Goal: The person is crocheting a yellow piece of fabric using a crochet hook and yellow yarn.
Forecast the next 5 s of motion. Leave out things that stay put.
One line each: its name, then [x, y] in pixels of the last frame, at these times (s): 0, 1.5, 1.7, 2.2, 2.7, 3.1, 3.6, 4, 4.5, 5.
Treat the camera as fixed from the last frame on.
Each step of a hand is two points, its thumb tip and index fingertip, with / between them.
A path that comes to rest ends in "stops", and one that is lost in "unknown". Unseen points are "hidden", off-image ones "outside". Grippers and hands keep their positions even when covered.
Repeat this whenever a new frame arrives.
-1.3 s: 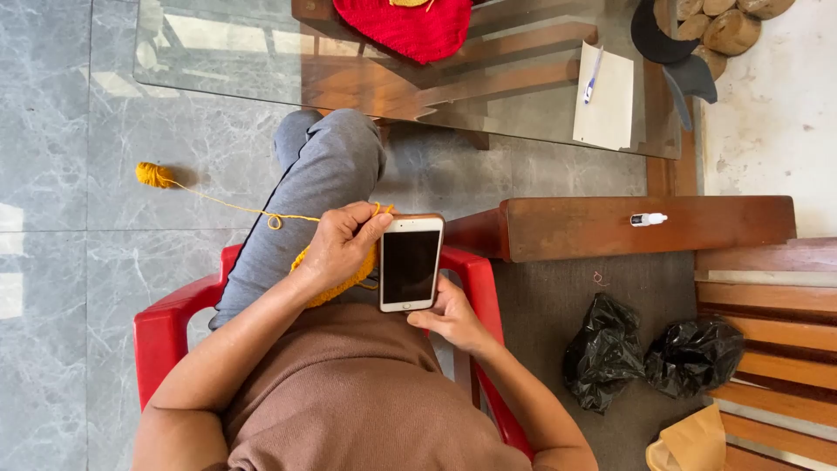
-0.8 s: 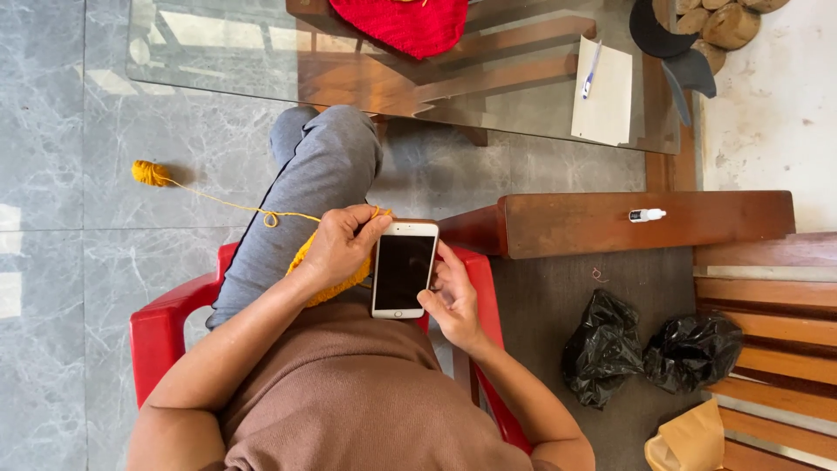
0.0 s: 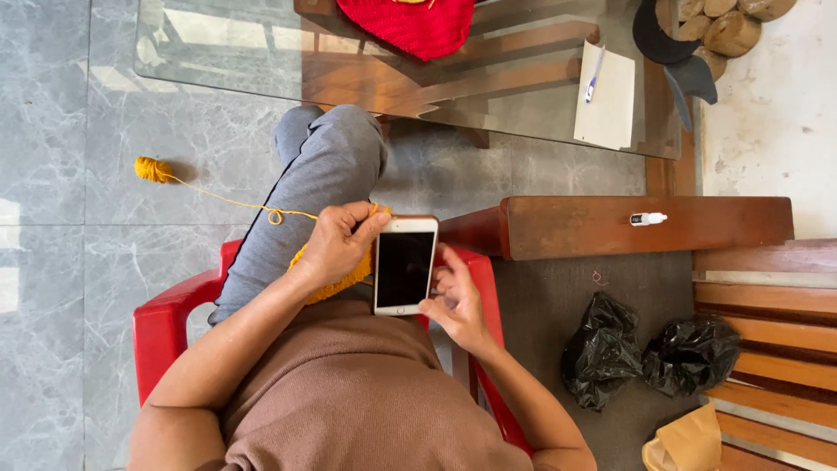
white smartphone: [405, 266] [401, 259] [402, 258] [404, 241] [576, 222] [606, 222] [562, 332] stops
yellow crocheted fabric: [336, 276] [336, 274] [337, 273] [340, 270] [350, 249] [353, 251] [370, 265] [353, 296] [342, 290] [324, 279]
orange crochet hook: hidden hidden hidden hidden [389, 194] [400, 202] [420, 228] [378, 227] [425, 216] [425, 214]
left hand: [383, 215]/[384, 230] [372, 206]/[378, 219] [374, 207]/[377, 221] [374, 200]/[377, 218] [358, 198]/[361, 204] [373, 215]/[372, 206] [391, 255]/[378, 198] [381, 261]/[354, 180] [354, 262]/[336, 182] [347, 259]/[333, 182]
right hand: [423, 303]/[443, 249] [397, 307]/[412, 279] [401, 305]/[415, 274] [368, 293]/[441, 221] [538, 246]/[611, 216] [546, 227]/[595, 197] [397, 230]/[388, 221] [399, 241]/[393, 237] [431, 213]/[419, 213] [426, 213]/[415, 211]

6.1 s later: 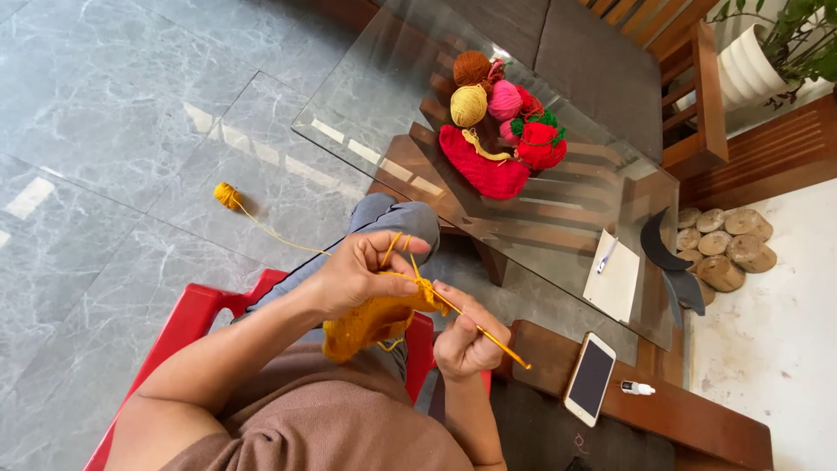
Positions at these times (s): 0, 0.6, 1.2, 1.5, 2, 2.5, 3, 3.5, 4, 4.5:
yellow crocheted fabric: [377, 315] [399, 311] [426, 309] [410, 305] [387, 322] [407, 323] [391, 320] [374, 328] [378, 329] [369, 329]
orange crochet hook: [475, 326] [478, 279] [475, 292] [442, 296] [478, 319] [451, 292] [468, 324] [473, 326] [483, 308] [481, 307]
left hand: [420, 292]/[427, 246] [419, 301]/[428, 268] [439, 301]/[413, 203] [433, 289]/[402, 201] [420, 289]/[420, 209] [440, 297]/[435, 226] [428, 291]/[433, 224] [399, 294]/[429, 252] [418, 317]/[442, 246] [404, 311]/[440, 260]
right hand: [471, 326]/[449, 302] [474, 275]/[465, 281] [481, 291]/[471, 288] [434, 293]/[438, 294] [472, 312]/[470, 304] [445, 295]/[450, 291] [465, 317]/[463, 308] [480, 331]/[473, 322] [491, 311]/[482, 305] [491, 307]/[480, 303]

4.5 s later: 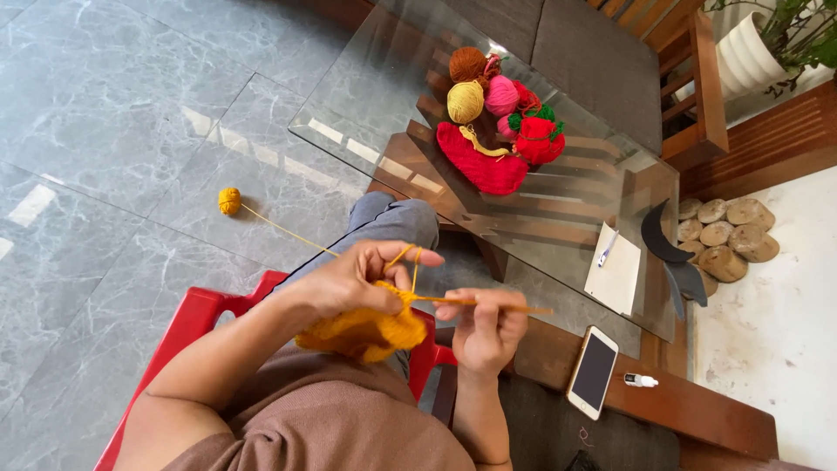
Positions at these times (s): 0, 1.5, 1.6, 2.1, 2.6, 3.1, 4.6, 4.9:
yellow crocheted fabric: [369, 328] [393, 315] [393, 315] [403, 310] [404, 312] [405, 319] [403, 319] [409, 311]
orange crochet hook: [480, 304] [480, 270] [480, 271] [478, 268] [476, 264] [474, 266] [463, 294] [464, 284]
left hand: [403, 310]/[438, 258] [432, 296]/[443, 253] [433, 295]/[441, 258] [436, 284]/[434, 274] [435, 277]/[435, 272] [444, 290]/[443, 289] [439, 287]/[437, 271] [441, 285]/[431, 224]
right hand: [490, 303]/[480, 300] [492, 265]/[488, 267] [490, 266]/[486, 268] [486, 268]/[484, 266] [488, 263]/[484, 261] [488, 263]/[485, 262] [452, 288]/[456, 285] [468, 285]/[463, 290]

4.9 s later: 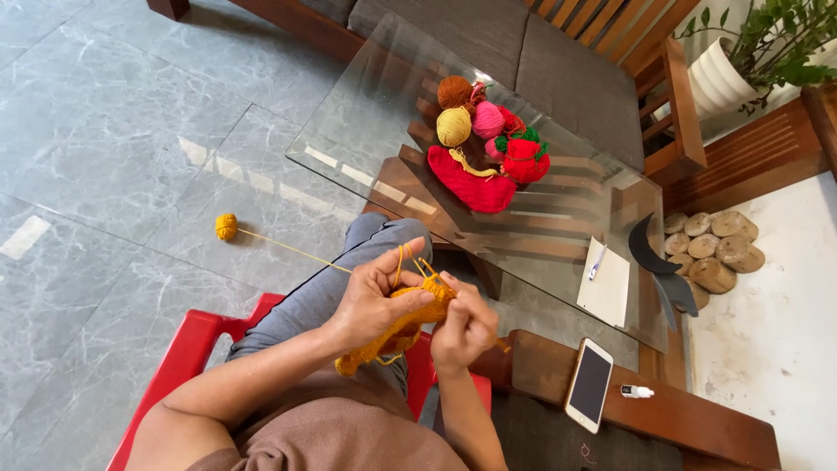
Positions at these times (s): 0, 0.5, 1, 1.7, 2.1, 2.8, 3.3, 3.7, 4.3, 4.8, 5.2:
yellow crocheted fabric: [402, 326] [399, 335] [404, 316] [383, 319] [403, 307] [375, 322] [387, 332] [410, 319] [396, 336] [396, 324] [386, 321]
orange crochet hook: [454, 297] [448, 301] [475, 293] [474, 301] [455, 318] [457, 331] [458, 302] [479, 295] [476, 306] [465, 314] [484, 317]
left hand: [432, 299]/[421, 242] [435, 311]/[427, 242] [415, 314]/[431, 264] [406, 308]/[425, 267] [406, 299]/[423, 272] [410, 291]/[409, 268] [423, 307]/[419, 237] [399, 271]/[388, 285] [430, 302]/[406, 218] [424, 311]/[414, 228] [415, 298]/[421, 240]
right hand: [458, 298]/[453, 303] [442, 305]/[440, 304] [481, 290]/[474, 289] [474, 298]/[468, 295] [441, 306]/[440, 305] [444, 324]/[441, 315] [451, 297]/[445, 296] [484, 293]/[473, 294] [471, 301]/[462, 300] [447, 304]/[443, 297] [483, 316]/[472, 311]

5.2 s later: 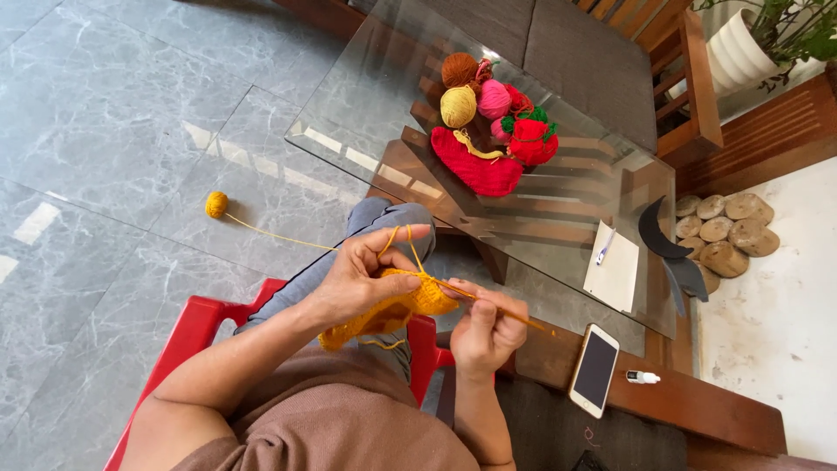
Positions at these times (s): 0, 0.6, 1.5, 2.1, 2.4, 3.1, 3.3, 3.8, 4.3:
yellow crocheted fabric: [390, 309] [390, 320] [378, 326] [377, 325] [388, 322] [414, 319] [405, 331] [387, 338] [406, 319]
orange crochet hook: [490, 305] [444, 308] [475, 325] [477, 290] [466, 285] [476, 284] [492, 298] [485, 301] [462, 313]
left hand: [420, 285]/[425, 226] [435, 290]/[427, 224] [401, 284]/[422, 249] [418, 306]/[434, 259] [431, 299]/[431, 236] [426, 343]/[423, 211] [431, 305]/[414, 207] [413, 312]/[441, 239] [436, 300]/[414, 212]
right hand: [489, 303]/[478, 298] [434, 296]/[436, 296] [474, 324]/[468, 316] [483, 289]/[474, 288] [462, 282]/[455, 283] [477, 282]/[467, 284] [492, 298]/[483, 294] [493, 300]/[484, 299] [454, 301]/[451, 294]

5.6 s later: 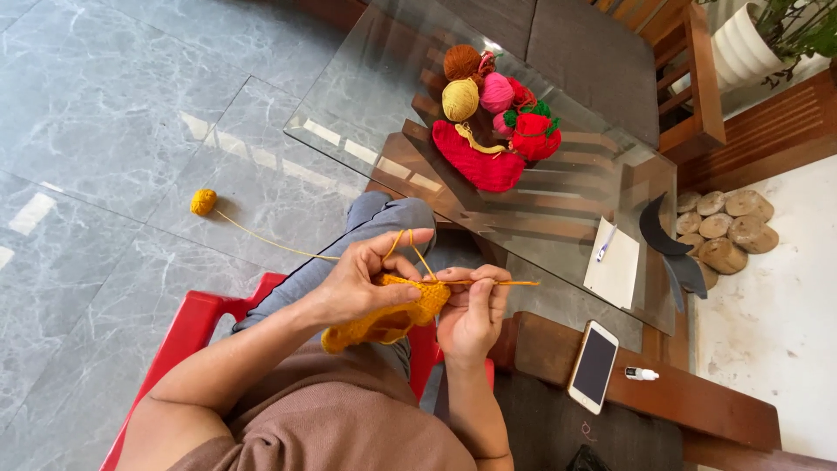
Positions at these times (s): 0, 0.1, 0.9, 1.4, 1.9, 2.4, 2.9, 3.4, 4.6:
yellow crocheted fabric: [390, 314] [387, 315] [387, 306] [380, 311] [397, 314] [419, 315] [399, 312] [406, 307] [400, 311]
orange crochet hook: [480, 283] [483, 285] [442, 323] [475, 327] [473, 294] [463, 303] [481, 309] [471, 292] [471, 313]
left hand: [419, 299]/[428, 232] [417, 298]/[429, 233] [417, 282]/[421, 224] [417, 287]/[423, 239] [431, 293]/[438, 237] [442, 290]/[423, 206] [422, 282]/[420, 209] [428, 290]/[429, 228] [422, 283]/[411, 204]
right hand: [491, 282]/[480, 280] [491, 283]/[482, 282] [427, 306]/[429, 295] [468, 325]/[464, 313] [469, 291]/[460, 287] [460, 293]/[456, 299] [473, 302]/[465, 290] [462, 287]/[457, 285] [461, 305]/[457, 294]

